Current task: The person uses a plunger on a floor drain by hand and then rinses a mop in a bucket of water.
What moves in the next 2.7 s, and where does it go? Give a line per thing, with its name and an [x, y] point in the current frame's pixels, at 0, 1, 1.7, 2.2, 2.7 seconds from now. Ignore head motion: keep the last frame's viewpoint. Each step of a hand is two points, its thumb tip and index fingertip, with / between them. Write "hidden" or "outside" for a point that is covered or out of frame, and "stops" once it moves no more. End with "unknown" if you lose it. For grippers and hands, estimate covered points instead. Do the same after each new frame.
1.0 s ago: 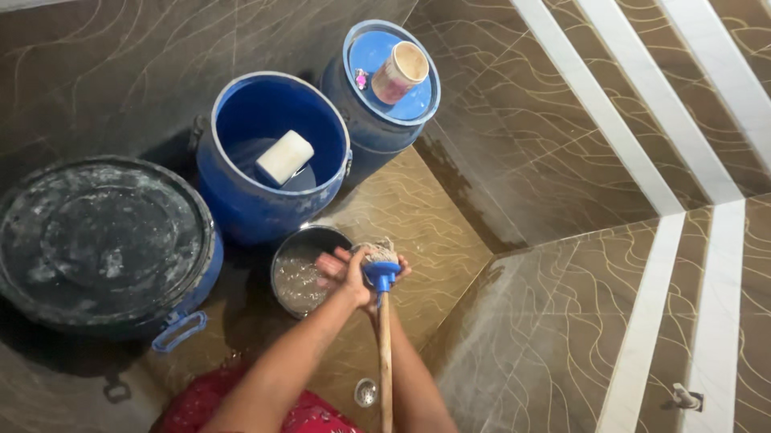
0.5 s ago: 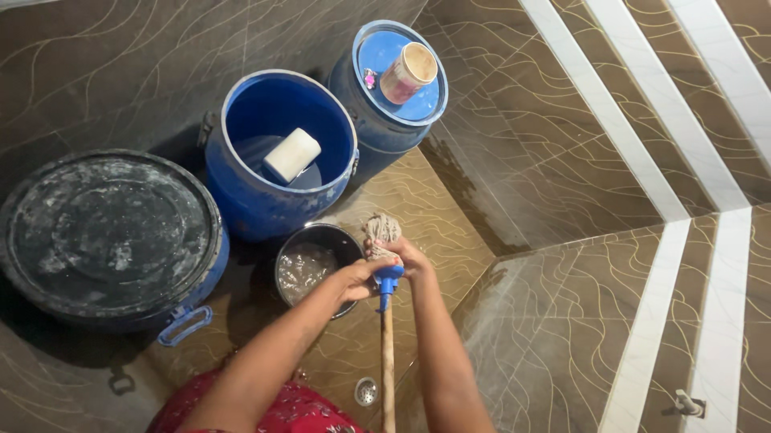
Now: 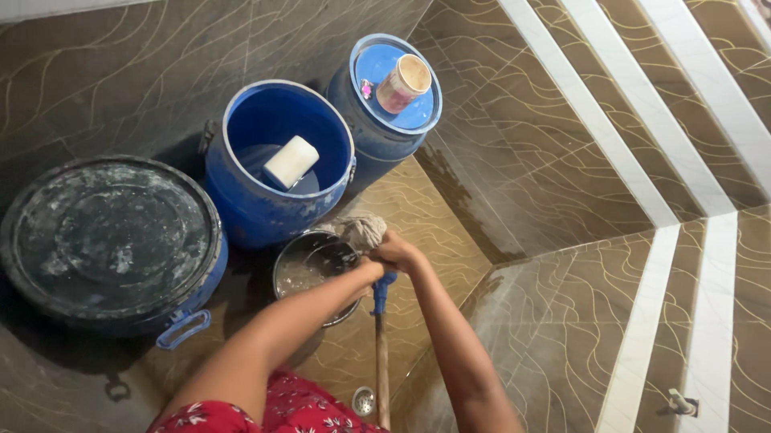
string mop with wooden handle and blue socket: [379, 292] [372, 298] [381, 293] [393, 305] [388, 316]
left hand: [401, 266]/[398, 265] [383, 268]/[382, 269] [376, 239]/[377, 245] [386, 250]/[387, 257] [384, 262]/[385, 270]
right hand: [368, 254]/[362, 235] [353, 256]/[361, 247] [408, 236]/[400, 244] [364, 208]/[355, 227] [369, 204]/[371, 198]

